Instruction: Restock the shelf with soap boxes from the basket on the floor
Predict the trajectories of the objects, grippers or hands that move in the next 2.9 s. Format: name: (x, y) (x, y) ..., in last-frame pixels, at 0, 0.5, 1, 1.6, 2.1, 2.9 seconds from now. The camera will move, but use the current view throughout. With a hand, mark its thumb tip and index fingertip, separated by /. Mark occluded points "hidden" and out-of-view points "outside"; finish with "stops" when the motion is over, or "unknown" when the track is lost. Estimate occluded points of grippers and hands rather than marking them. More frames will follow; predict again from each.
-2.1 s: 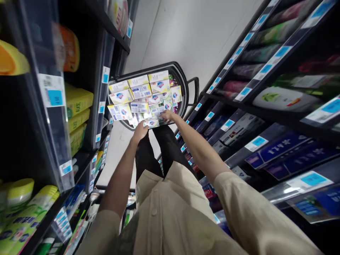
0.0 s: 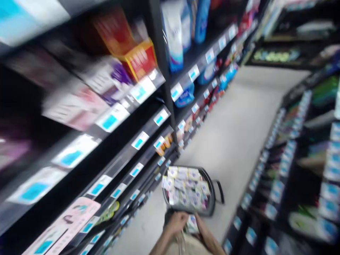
white and green soap box: hidden hidden (191, 206) (195, 228) (195, 228) (177, 228)

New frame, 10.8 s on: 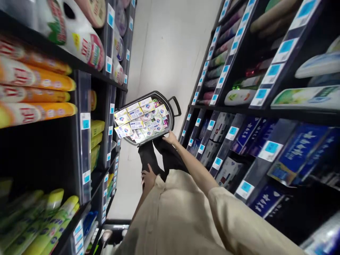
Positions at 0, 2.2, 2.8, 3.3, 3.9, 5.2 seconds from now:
white soap box with blue print: hidden hidden (155, 140) (147, 153) (127, 189) outside

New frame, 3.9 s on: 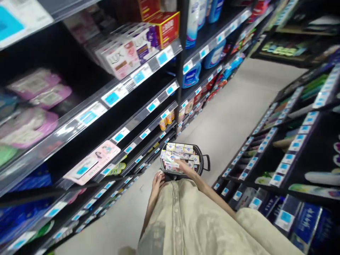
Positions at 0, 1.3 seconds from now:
white soap box with blue print: (172, 165) (139, 169)
left hand: (163, 174)/(162, 174) (132, 165)/(143, 172)
right hand: (173, 160)/(173, 164) (139, 159)/(146, 162)

